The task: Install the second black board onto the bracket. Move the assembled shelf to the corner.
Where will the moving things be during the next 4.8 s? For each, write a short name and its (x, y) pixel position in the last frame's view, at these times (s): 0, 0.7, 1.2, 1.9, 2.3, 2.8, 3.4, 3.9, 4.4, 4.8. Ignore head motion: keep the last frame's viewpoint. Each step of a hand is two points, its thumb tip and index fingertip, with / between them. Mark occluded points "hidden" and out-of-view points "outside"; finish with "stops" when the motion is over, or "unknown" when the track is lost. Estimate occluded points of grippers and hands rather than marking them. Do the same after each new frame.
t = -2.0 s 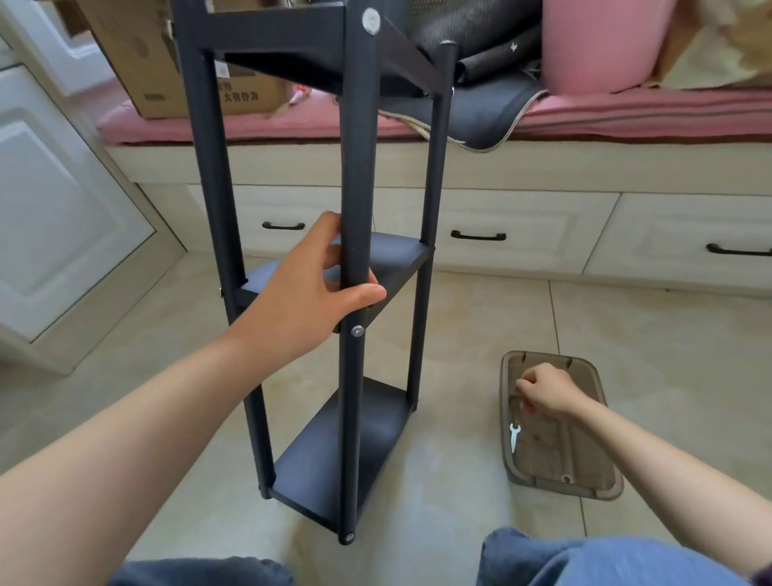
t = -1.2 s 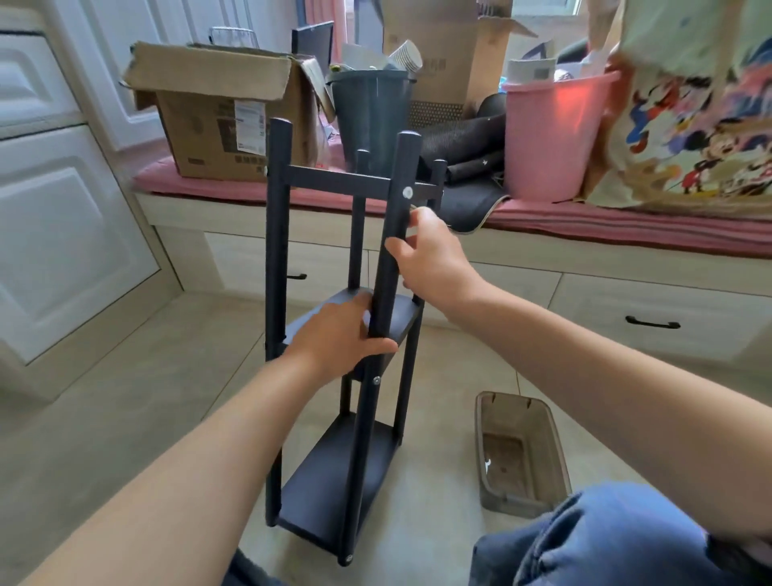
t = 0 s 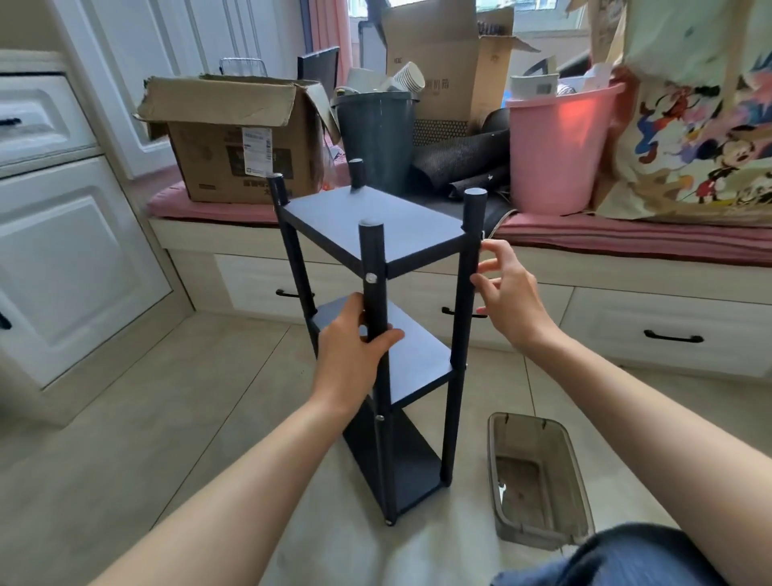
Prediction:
black three-tier shelf: (384, 344) (384, 292) (385, 254) (387, 186) (388, 209) (389, 217) (392, 124) outside outside hidden
left hand: (400, 328)/(385, 307) (475, 286)/(470, 272) (475, 282)/(476, 273) (338, 214)/(348, 208) (293, 247)/(279, 240) (301, 253)/(292, 229) (291, 146)/(275, 139) outside outside outside
right hand: (476, 271)/(472, 243) (469, 222)/(477, 209) (473, 233)/(473, 211) (502, 243)/(479, 230) (465, 272)/(466, 266) (463, 266)/(461, 248) (491, 181)/(490, 169) outside outside unknown

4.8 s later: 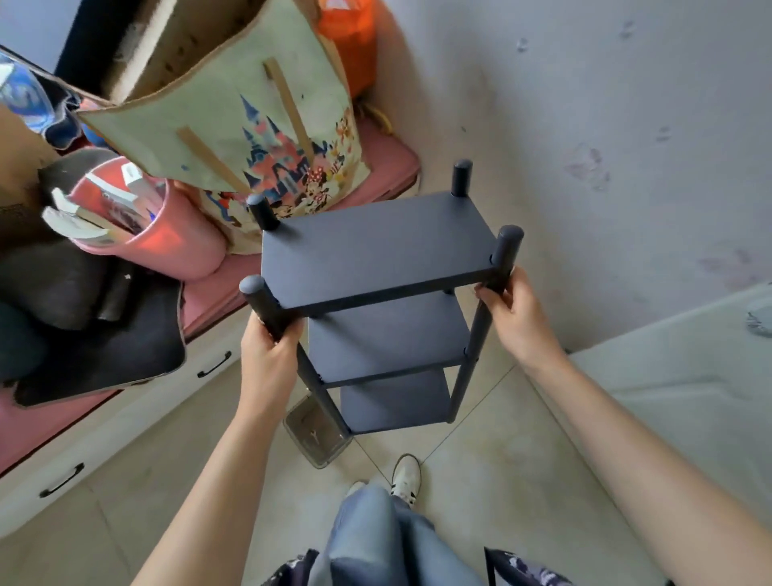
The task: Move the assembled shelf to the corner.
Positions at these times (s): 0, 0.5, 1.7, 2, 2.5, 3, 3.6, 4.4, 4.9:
black three-tier shelf: (384, 317) (419, 235) (458, 182) (449, 201) (446, 207) (443, 218) (439, 223) (440, 220) (446, 191)
left hand: (295, 318)/(293, 301) (341, 242)/(343, 230) (403, 198)/(401, 190) (399, 215)/(397, 205) (399, 233)/(398, 222) (398, 244)/(389, 237) (419, 247)/(404, 254) (437, 240)/(429, 241) (436, 210)/(429, 210)
right hand: (481, 286)/(486, 281) (510, 219)/(516, 214) (510, 206)/(517, 199) (488, 222)/(497, 223) (481, 227)/(489, 236) (484, 239)/(482, 240) (476, 220)/(477, 222) (446, 202)/(445, 206) (461, 182)/(461, 186)

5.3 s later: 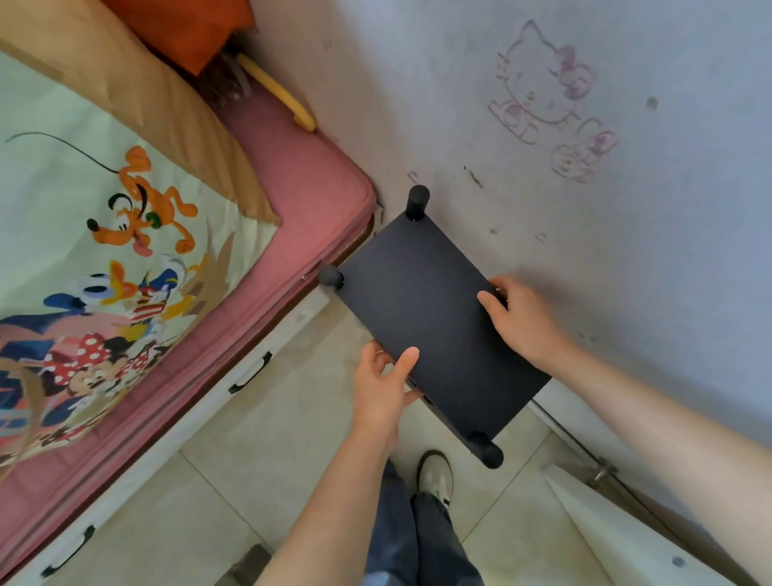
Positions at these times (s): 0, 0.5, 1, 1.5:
black three-tier shelf: (437, 326) (429, 318) (431, 312) (435, 310)
right hand: (480, 291)/(481, 286) (473, 278)/(471, 271) (473, 273)/(471, 263) (488, 298)/(494, 274)

